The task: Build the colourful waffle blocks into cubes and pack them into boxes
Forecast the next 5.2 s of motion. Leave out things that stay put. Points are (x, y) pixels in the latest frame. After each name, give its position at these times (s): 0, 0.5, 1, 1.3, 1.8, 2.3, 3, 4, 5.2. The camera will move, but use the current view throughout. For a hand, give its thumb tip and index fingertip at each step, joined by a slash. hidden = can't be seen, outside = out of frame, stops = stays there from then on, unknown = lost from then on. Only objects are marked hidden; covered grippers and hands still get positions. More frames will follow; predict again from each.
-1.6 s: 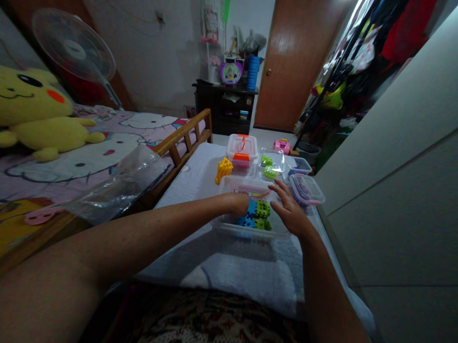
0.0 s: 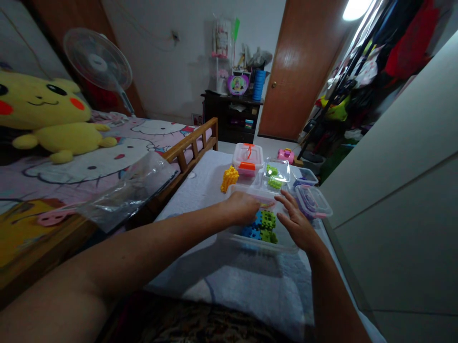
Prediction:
stack of yellow waffle blocks: (232, 175) (232, 175) (232, 174) (233, 174) (231, 174) (228, 167) (247, 198) (252, 204) (249, 202)
right hand: (277, 213)/(273, 198) (277, 212)/(273, 198) (278, 212)/(273, 198) (277, 212)/(273, 198) (277, 213)/(273, 199) (277, 212)/(273, 198) (277, 213)/(273, 198) (253, 219)/(252, 192) (250, 216)/(246, 197)

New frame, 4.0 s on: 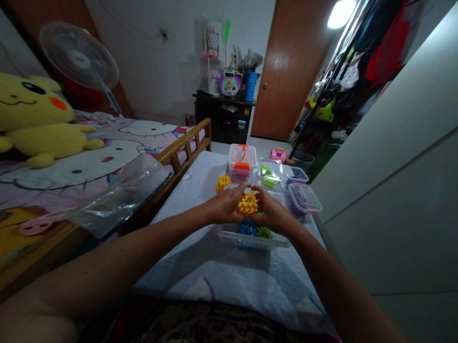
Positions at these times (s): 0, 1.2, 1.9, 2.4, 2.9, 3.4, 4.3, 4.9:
stack of yellow waffle blocks: (248, 203) (245, 201) (235, 209) (232, 214) (229, 217) (229, 212) (232, 210) (232, 214)
left hand: (243, 217)/(253, 188) (238, 214)/(250, 179) (214, 201)/(214, 192) (221, 210)/(224, 198) (218, 210)/(219, 198) stops
right hand: (249, 217)/(247, 191) (246, 215)/(242, 196) (238, 219)/(233, 204) (234, 225)/(230, 207) (232, 222)/(232, 208) (233, 225)/(228, 234) (229, 230)/(228, 240) (239, 195)/(234, 199)

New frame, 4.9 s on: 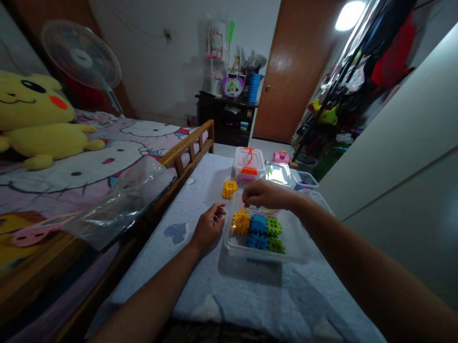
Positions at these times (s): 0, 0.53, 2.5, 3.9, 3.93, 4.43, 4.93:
stack of yellow waffle blocks: (230, 190) (229, 189) hidden (237, 232) stops
left hand: (223, 217)/(226, 206) (219, 213)/(222, 204) stops
right hand: (250, 204)/(244, 208) (237, 191)/(229, 178) unknown

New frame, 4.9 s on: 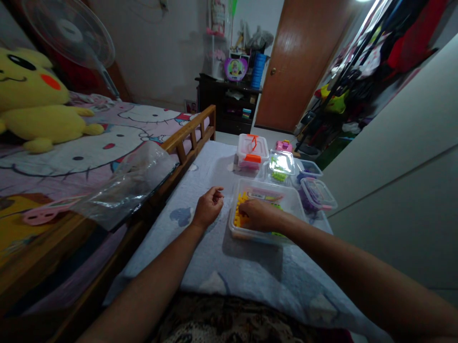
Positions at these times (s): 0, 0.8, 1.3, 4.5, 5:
large clear plastic tub: (267, 212) (267, 212) (266, 215) (226, 194) (232, 200)
left hand: (222, 199)/(224, 191) (224, 198)/(225, 194) (234, 214)/(238, 210) (219, 168)/(212, 164) (230, 174)/(223, 163)
right hand: (244, 225)/(242, 220) (308, 198)/(305, 195) (289, 215)/(282, 215) (244, 238)/(243, 214) (253, 242)/(255, 237)

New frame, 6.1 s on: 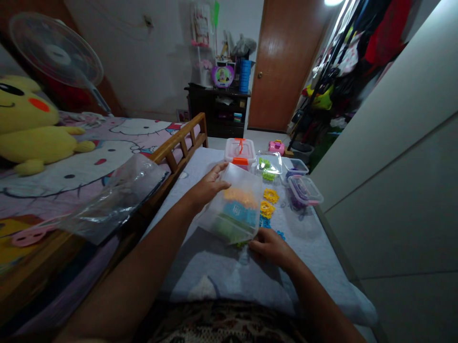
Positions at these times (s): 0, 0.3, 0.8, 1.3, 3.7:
large clear plastic tub: (233, 205) (209, 201) (226, 204) (230, 200) (203, 145)
left hand: (231, 184)/(231, 166) (202, 184)/(199, 174) (214, 204)/(210, 181) (232, 237)/(220, 209) (202, 146)/(199, 149)
right hand: (250, 246)/(246, 244) (261, 229)/(260, 227) (252, 200)/(250, 200) (256, 210)/(256, 206) (254, 204)/(251, 200)

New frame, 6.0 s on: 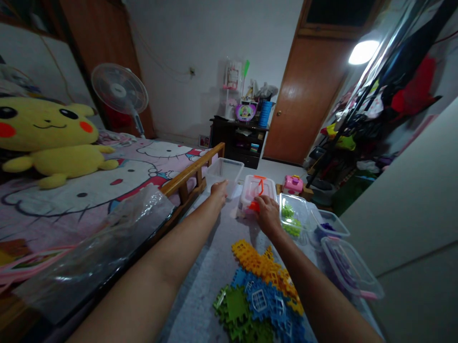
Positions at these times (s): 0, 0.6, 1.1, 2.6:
clear lidded box with orange handle and latches: (258, 194) (245, 210) (244, 214) (245, 227)
left hand: (229, 178)/(228, 178) (230, 210)/(225, 211) (235, 218)/(224, 218) (221, 221)/(218, 211)
right hand: (256, 210)/(254, 200) (226, 228)/(230, 219) (265, 201)/(264, 194) (275, 222)/(276, 229)

